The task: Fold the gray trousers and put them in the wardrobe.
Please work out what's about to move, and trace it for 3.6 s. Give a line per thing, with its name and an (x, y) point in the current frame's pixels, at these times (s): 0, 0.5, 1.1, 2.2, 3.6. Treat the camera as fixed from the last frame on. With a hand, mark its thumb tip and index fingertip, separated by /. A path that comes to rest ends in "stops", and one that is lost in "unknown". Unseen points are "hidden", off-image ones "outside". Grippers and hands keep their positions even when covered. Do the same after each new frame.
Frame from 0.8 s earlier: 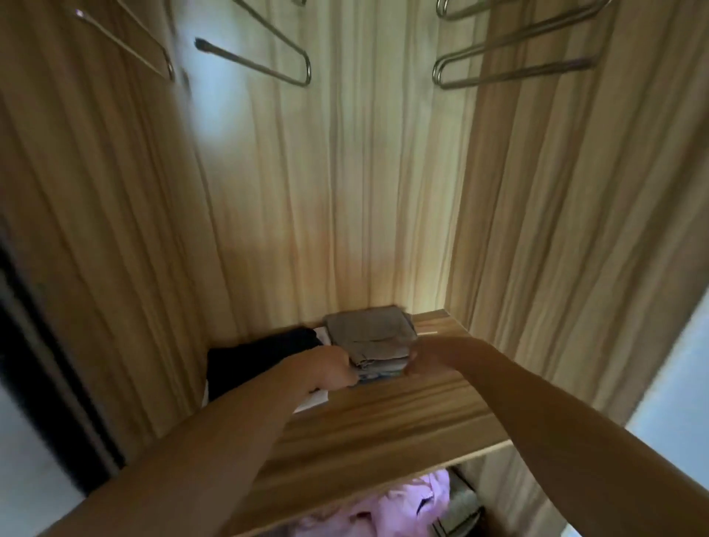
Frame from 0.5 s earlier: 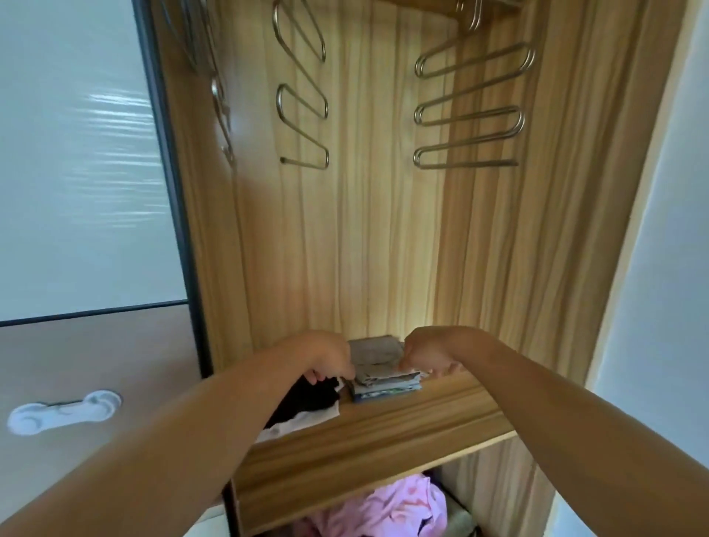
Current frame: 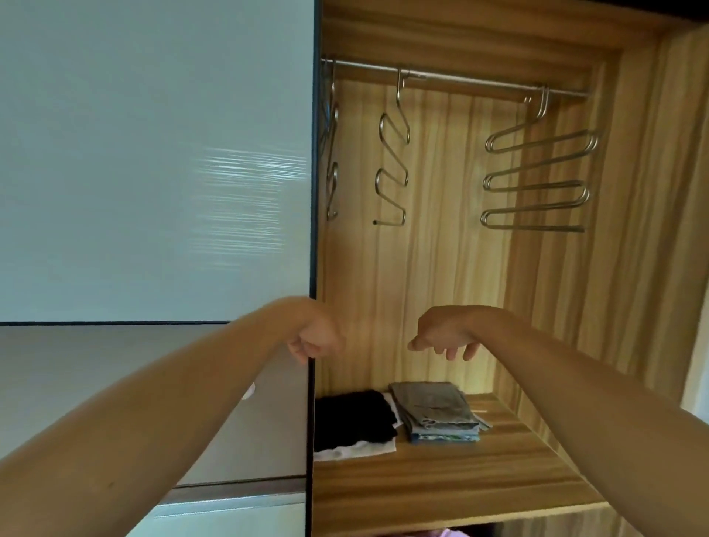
white and taupe sliding wardrobe door: (155, 266) (155, 266) (125, 246) (404, 264) (530, 271)
left hand: (341, 347)/(334, 344) (222, 328)/(214, 323) (286, 291)/(296, 221) (487, 297)/(512, 236) (610, 304)/(638, 250)
right hand: (408, 346)/(424, 342) (302, 297)/(335, 310) (313, 267)/(320, 264) (535, 298)/(554, 248) (646, 325)/(678, 273)

